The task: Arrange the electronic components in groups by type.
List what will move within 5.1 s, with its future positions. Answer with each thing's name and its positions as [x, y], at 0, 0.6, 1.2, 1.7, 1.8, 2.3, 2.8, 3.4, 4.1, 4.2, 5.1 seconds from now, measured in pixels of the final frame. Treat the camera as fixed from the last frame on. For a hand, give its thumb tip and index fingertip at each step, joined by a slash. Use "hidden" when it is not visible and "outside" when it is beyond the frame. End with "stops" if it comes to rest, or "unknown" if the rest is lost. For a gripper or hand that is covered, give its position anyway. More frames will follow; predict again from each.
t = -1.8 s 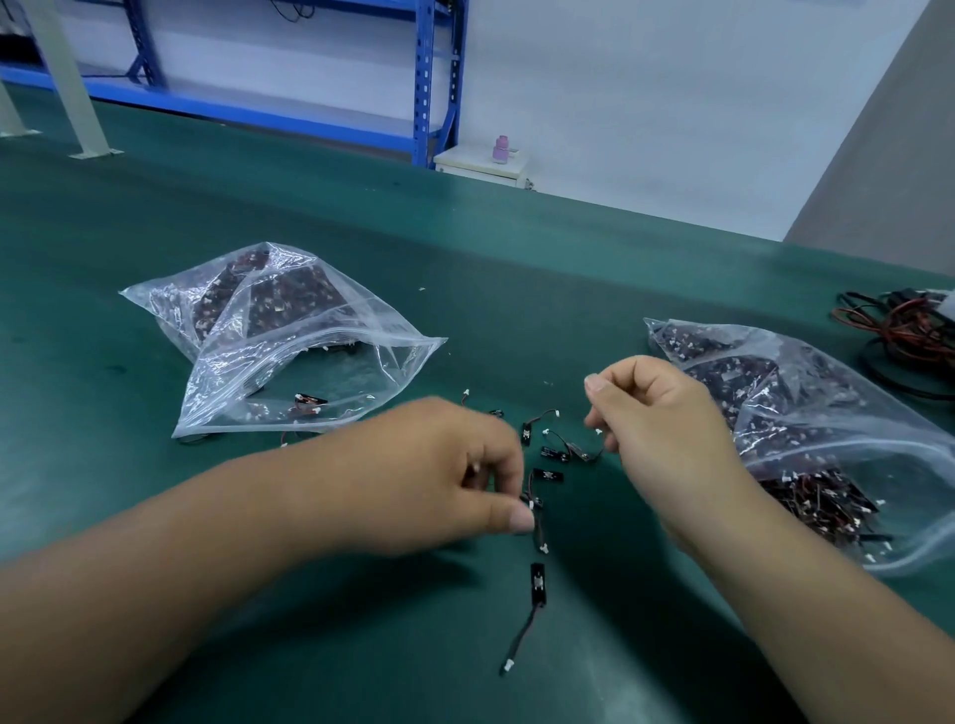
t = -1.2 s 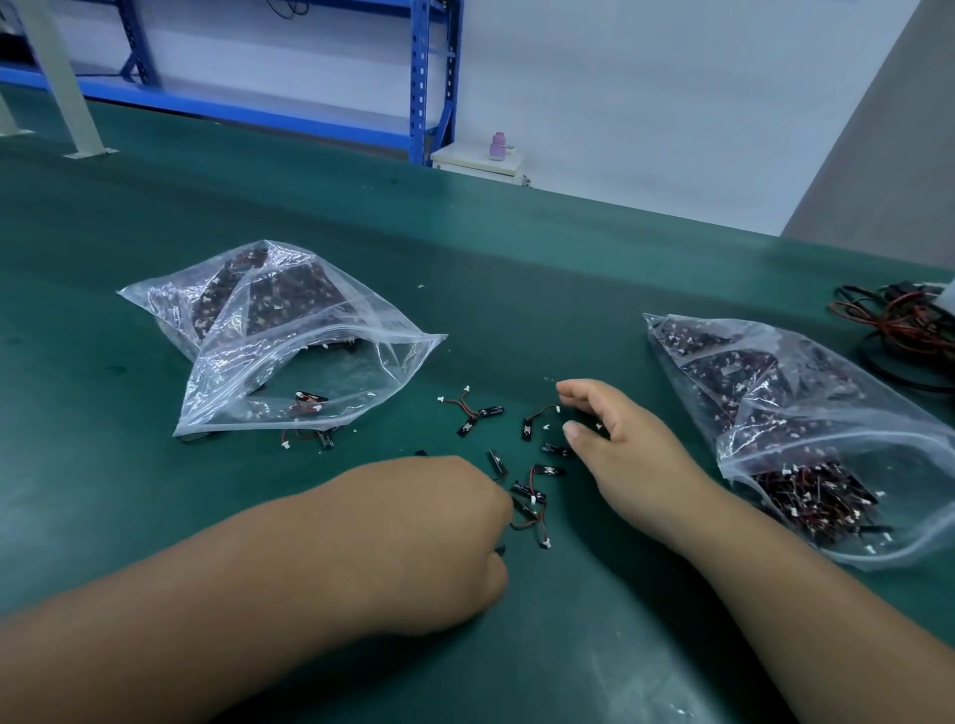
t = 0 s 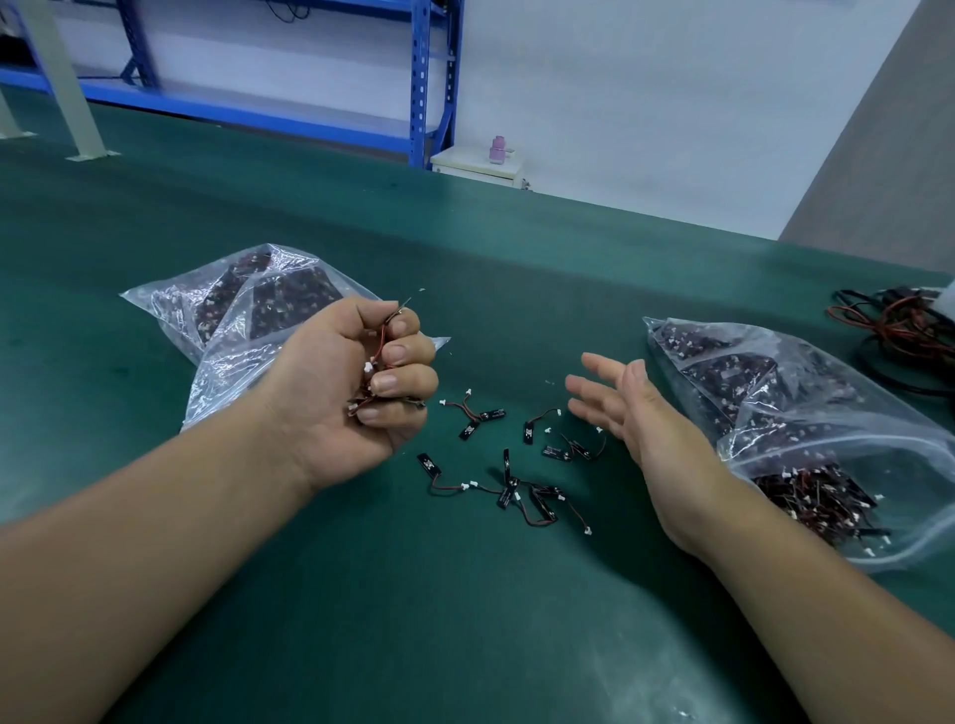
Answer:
small bunch of black wired components: [516, 467] hidden hidden hidden hidden [889, 517] [628, 470] [550, 375] [572, 431] [577, 438] [587, 419]
tangled bunch of red-and-black wired components: [376, 370] [382, 384] [404, 405] [427, 460] [429, 463] [496, 467] [461, 439] [446, 412] stops
left hand: [405, 318]/[393, 332] [419, 322]/[405, 339] [446, 346]/[432, 367] [483, 405]/[458, 423] [488, 412]/[464, 431] [519, 467]/[493, 484] [481, 441]/[456, 455] [431, 441]/[407, 450] stops
right hand: [631, 359]/[574, 355] [399, 476]/[425, 403] [496, 432]/[531, 449] [650, 513]/[711, 558] [716, 459]/[794, 537] [848, 447]/[816, 474] [579, 423]/[589, 437] [543, 369]/[520, 326] [563, 428]/[546, 403] [558, 426]/[547, 399] [569, 400]/[560, 372]

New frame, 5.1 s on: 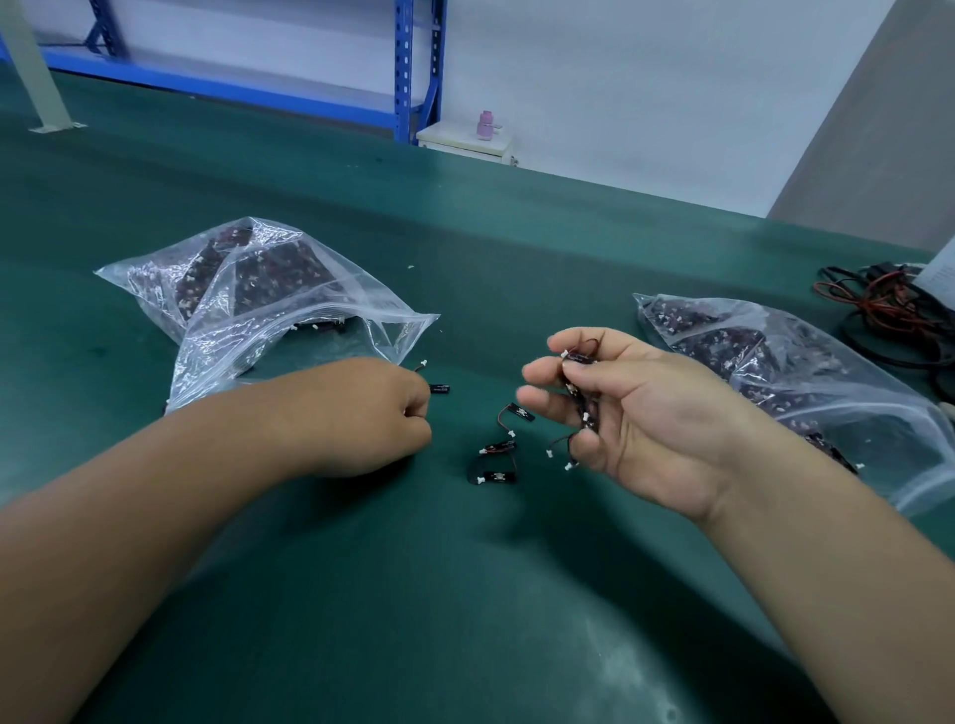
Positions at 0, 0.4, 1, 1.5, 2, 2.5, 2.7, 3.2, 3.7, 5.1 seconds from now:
small bunch of black wired components: [579, 391] [593, 363] [603, 393] [598, 399] [602, 407] hidden hidden hidden hidden hidden
tangled bunch of red-and-black wired components: [437, 390] [438, 389] [439, 388] [438, 388] [431, 388] [333, 382] [335, 392] [365, 427] [451, 417] [460, 438]
left hand: [420, 420]/[398, 428] [420, 419]/[397, 428] [420, 419]/[397, 428] [421, 418]/[400, 428] [415, 401]/[390, 411] [404, 326]/[392, 340] [406, 337]/[390, 348] [442, 390]/[405, 400] [446, 414]/[416, 426] [498, 426]/[496, 435]
right hand: [561, 374]/[552, 346] [583, 365]/[560, 368] [596, 386]/[575, 373] [623, 320]/[577, 371] [564, 345]/[554, 374] [383, 401]/[401, 355] [416, 397]/[430, 410] [573, 448]/[626, 472] [758, 396]/[804, 441] [493, 407]/[507, 432]

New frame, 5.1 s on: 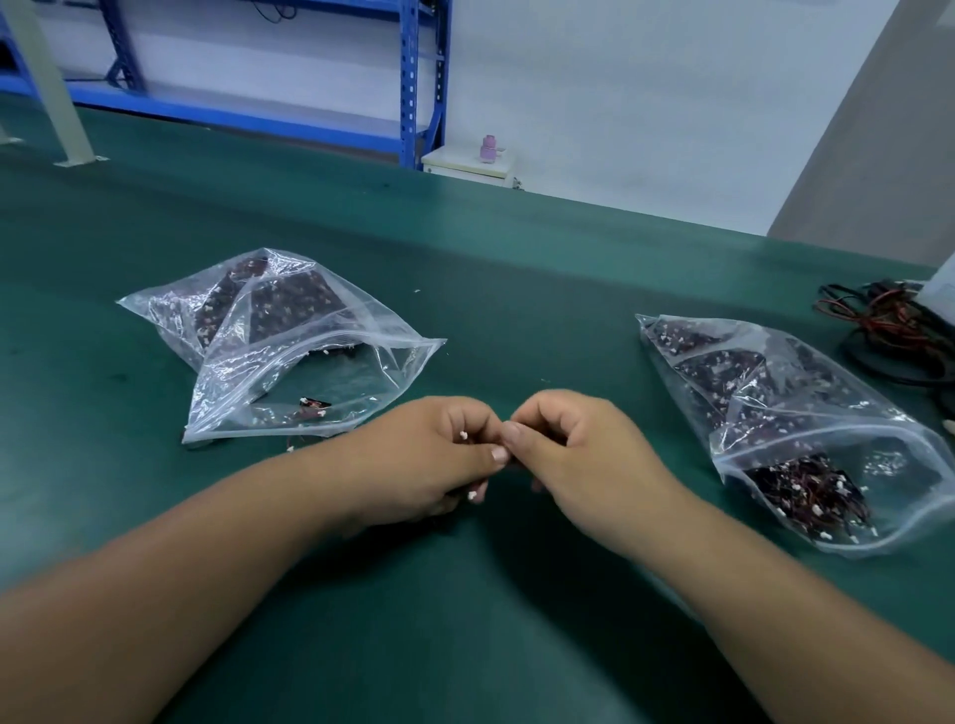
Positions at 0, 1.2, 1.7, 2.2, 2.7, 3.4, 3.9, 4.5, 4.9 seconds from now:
tangled bunch of red-and-black wired components: [469, 463] [417, 456] [425, 446] [472, 489] [471, 468] [450, 457] [465, 510] [458, 468] [500, 424]
black component with wire and white plug: hidden [573, 428] [532, 479] stops
left hand: [505, 451]/[503, 460] [466, 439]/[484, 418] [451, 438]/[477, 410] [517, 409]/[515, 438] [489, 380]/[496, 406] [460, 422]/[489, 393] [539, 433]/[536, 444] [460, 443]/[505, 410] [477, 466]/[528, 383]
right hand: [500, 432]/[514, 456] [547, 407]/[553, 426] [562, 415]/[550, 391] [518, 441]/[518, 426] [502, 450]/[527, 398] [569, 418]/[552, 402] [509, 463]/[515, 429] [558, 411]/[567, 434] [484, 453]/[491, 418]

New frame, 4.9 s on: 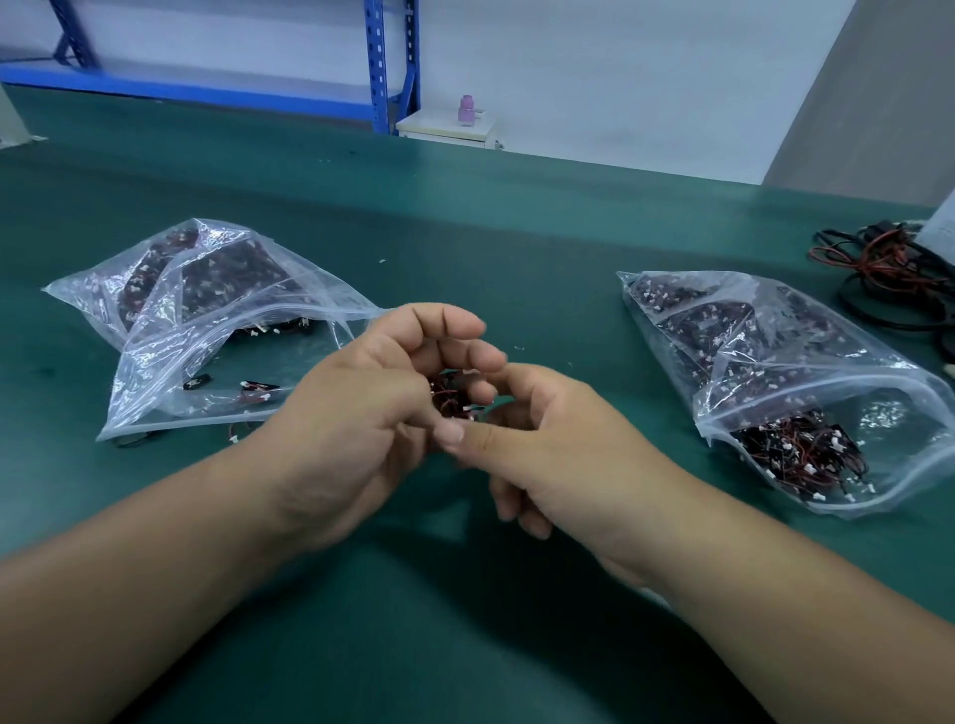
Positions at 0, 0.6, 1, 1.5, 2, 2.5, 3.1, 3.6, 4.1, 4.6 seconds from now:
tangled bunch of red-and-black wired components: [451, 396] [479, 398] [556, 344] [557, 366] [515, 397] [559, 385] [560, 359] [518, 390] [525, 409] [540, 436]
left hand: [425, 444]/[480, 347] [467, 420]/[495, 373] [445, 384]/[464, 365] [430, 429]/[505, 380] [503, 435]/[519, 390] [451, 413]/[467, 414] [442, 394]/[480, 362] [474, 407]/[485, 404] [472, 405]/[490, 405] [475, 424]/[485, 425]
right hand: [431, 429]/[444, 389] [495, 408]/[502, 403] [564, 363]/[554, 356] [574, 393]/[569, 377] [528, 410]/[521, 397] [576, 397]/[561, 388] [572, 374]/[560, 361] [520, 400]/[512, 394] [535, 418]/[518, 394] [575, 458]/[525, 427]

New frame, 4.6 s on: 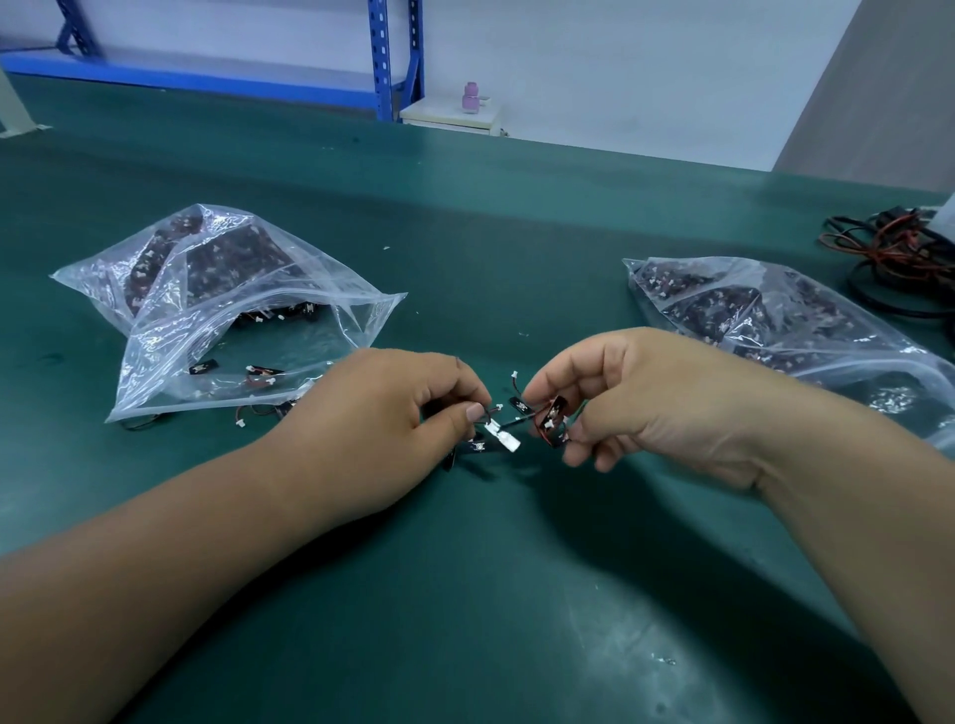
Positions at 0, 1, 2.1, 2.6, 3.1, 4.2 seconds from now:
tangled bunch of red-and-black wired components: [543, 421] [492, 435] [492, 435] [492, 435] [480, 437] hidden
left hand: [479, 407]/[489, 409] [321, 385]/[337, 364] [281, 361]/[280, 364] [480, 417]/[487, 408] [387, 293]/[440, 308] [502, 446]/[505, 431]
right hand: [579, 442]/[529, 411] [540, 397]/[527, 395] [535, 405]/[530, 407] [542, 388]/[535, 390] [440, 506]/[467, 349] [571, 398]/[606, 421]

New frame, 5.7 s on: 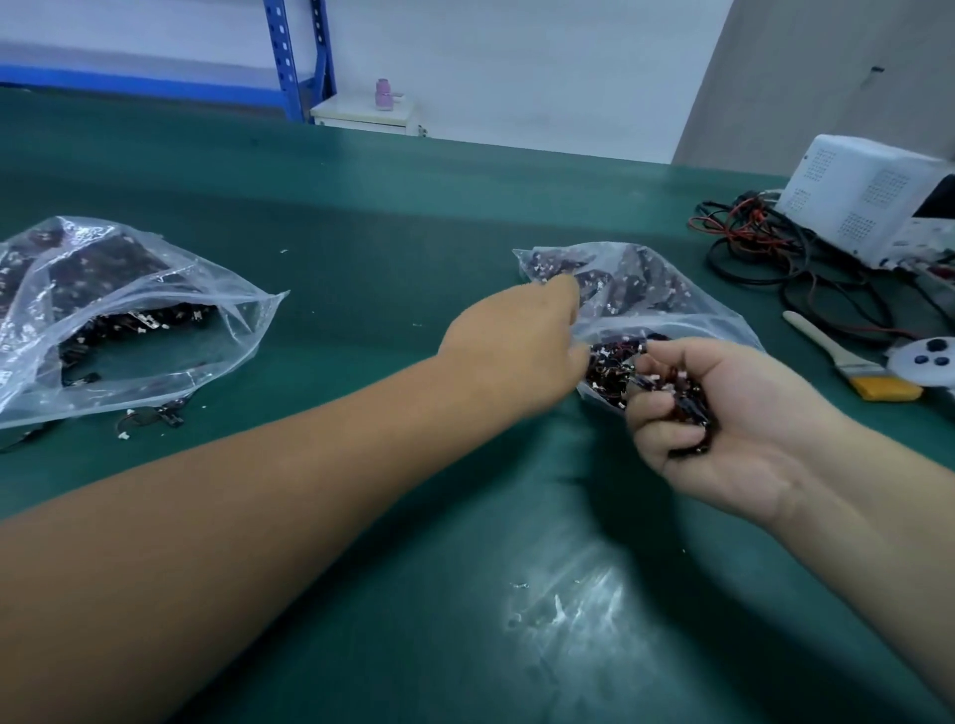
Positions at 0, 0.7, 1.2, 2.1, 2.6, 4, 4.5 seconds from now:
clear zip bag of sorted wired components: [630, 311] [602, 333] [623, 338] stops
clear zip bag of dark wired components: [119, 316] [119, 316] [119, 316] [119, 316] [96, 286] hidden hidden
left hand: [579, 335]/[561, 319] [485, 369]/[447, 370] [510, 442]/[489, 441] [161, 358]/[183, 354] [194, 320]/[201, 261] unknown
right hand: [631, 360]/[644, 367] [592, 315]/[603, 348] [521, 453]/[533, 438] [396, 464]/[388, 451] [342, 420]/[337, 398] stops

